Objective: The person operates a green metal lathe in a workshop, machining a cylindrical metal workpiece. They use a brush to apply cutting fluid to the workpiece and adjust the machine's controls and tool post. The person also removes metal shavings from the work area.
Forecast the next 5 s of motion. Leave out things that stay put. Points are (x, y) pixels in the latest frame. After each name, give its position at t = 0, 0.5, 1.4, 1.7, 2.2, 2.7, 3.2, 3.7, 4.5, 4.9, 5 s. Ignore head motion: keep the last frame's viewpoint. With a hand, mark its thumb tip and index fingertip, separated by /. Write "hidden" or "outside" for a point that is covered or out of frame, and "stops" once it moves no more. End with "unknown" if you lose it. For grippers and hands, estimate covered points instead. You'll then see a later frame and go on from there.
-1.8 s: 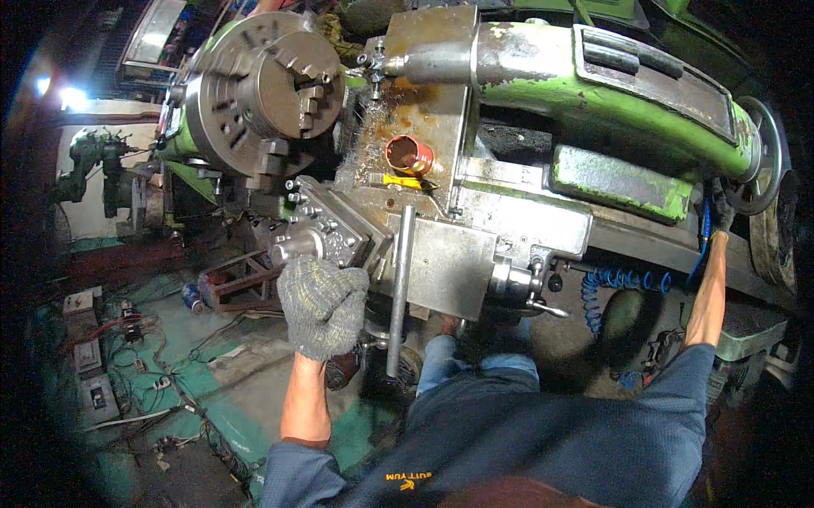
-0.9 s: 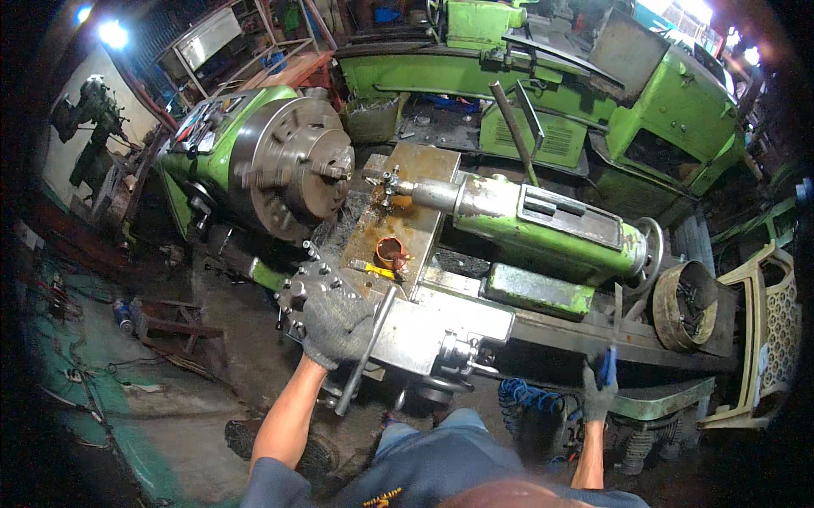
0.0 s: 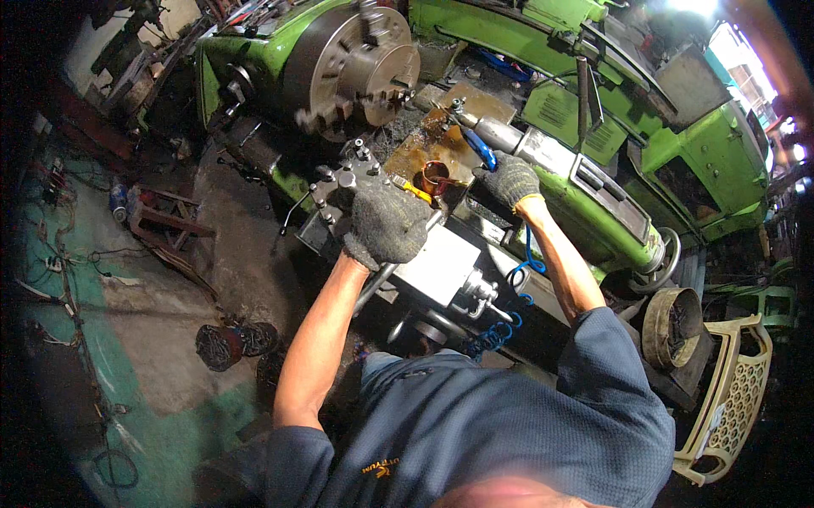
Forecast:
blue air blow gun: (478, 146) (471, 135) (451, 119) (457, 120) (460, 118) (447, 118) (612, 312) (640, 310) (622, 295) stops
left hand: (426, 223)/(427, 212) (424, 220)/(420, 216) (419, 225)/(420, 216) (415, 224)/(421, 214) (420, 222)/(422, 213) (411, 219)/(413, 214) (412, 217)/(417, 216) (409, 217)/(416, 210) (289, 238)/(281, 235) (288, 237)/(285, 238) (283, 226)/(281, 222)
right hand: (478, 174)/(489, 156) (469, 159)/(483, 152) (442, 146)/(454, 148) (446, 142)/(462, 150) (448, 140)/(462, 148) (434, 136)/(444, 147) (587, 312)/(600, 298) (628, 302)/(629, 311) (585, 356)/(604, 352) (548, 346)/(566, 342) (556, 332)/(569, 332)

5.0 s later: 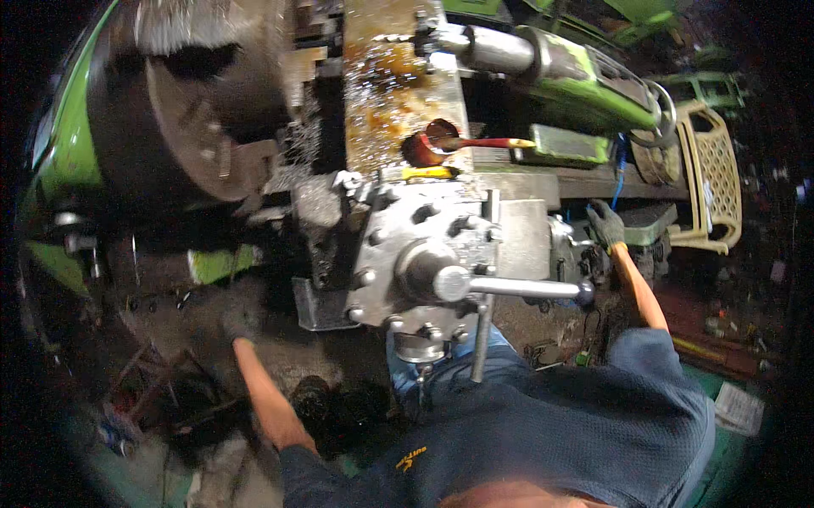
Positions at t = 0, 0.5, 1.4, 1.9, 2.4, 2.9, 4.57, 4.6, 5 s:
red-handled brush: (487, 142) (487, 142) (506, 148) (521, 153) (450, 57) (497, 86) (489, 147) stops
green lathe tailstock: (589, 91) (589, 91) (589, 91) (589, 91) (589, 91) (589, 91) (576, 106) stops
left hand: (248, 303)/(242, 300) (239, 305)/(219, 290) (496, 277)/(486, 249) (504, 278)/(490, 260) (486, 282)/(481, 249) (503, 277)/(492, 259) (470, 290)/(463, 270) (470, 290)/(463, 271) (472, 298)/(468, 278)
right hand: (590, 210)/(596, 202) (607, 167)/(607, 165) (502, 158)/(496, 143) (515, 162)/(510, 148) (438, 68)/(432, 49) (486, 94)/(483, 77) (607, 169)/(609, 166) (607, 170)/(609, 167) (606, 176)/(608, 173)

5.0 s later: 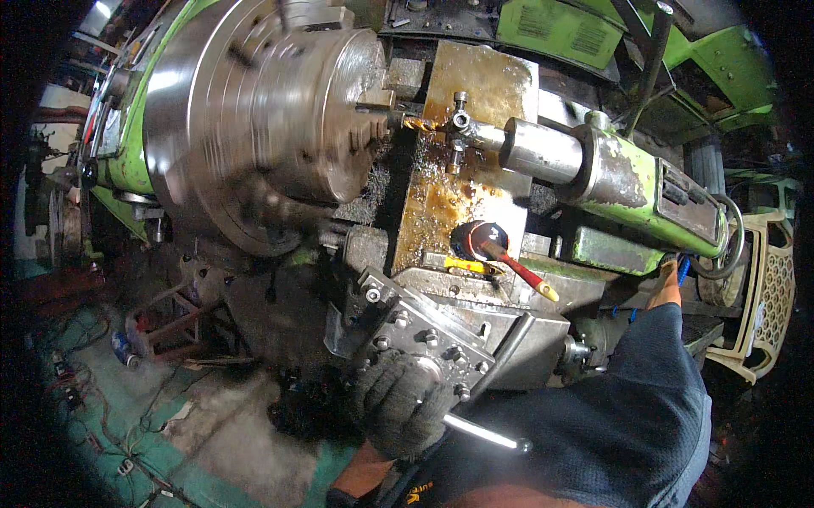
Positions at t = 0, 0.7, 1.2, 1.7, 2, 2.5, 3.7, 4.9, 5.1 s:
green lathe tailstock: (653, 193) (617, 192) (640, 178) (647, 199) stops
left hand: (446, 398)/(445, 386) (439, 387)/(446, 374) (437, 392)/(442, 376) (331, 400)/(330, 397) (355, 428)/(355, 423) (319, 405)/(317, 400) (139, 102)/(139, 102) (130, 113)/(128, 109) (135, 108)/(135, 100)
right hand: (660, 281)/(663, 277) (650, 253)/(654, 247) (654, 274)/(656, 267) (564, 367)/(579, 351) (537, 336)/(553, 316) (544, 334)/(562, 321) (558, 319)/(568, 308) (560, 312)/(569, 296) (561, 316)/(568, 300)

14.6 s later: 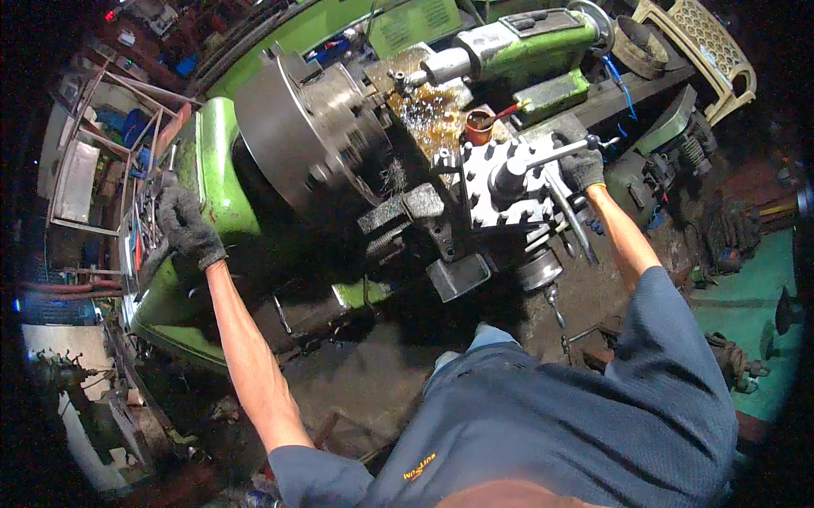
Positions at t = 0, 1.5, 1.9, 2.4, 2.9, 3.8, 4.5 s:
left hand: (183, 202)/(172, 195) (368, 294)/(372, 302) stops

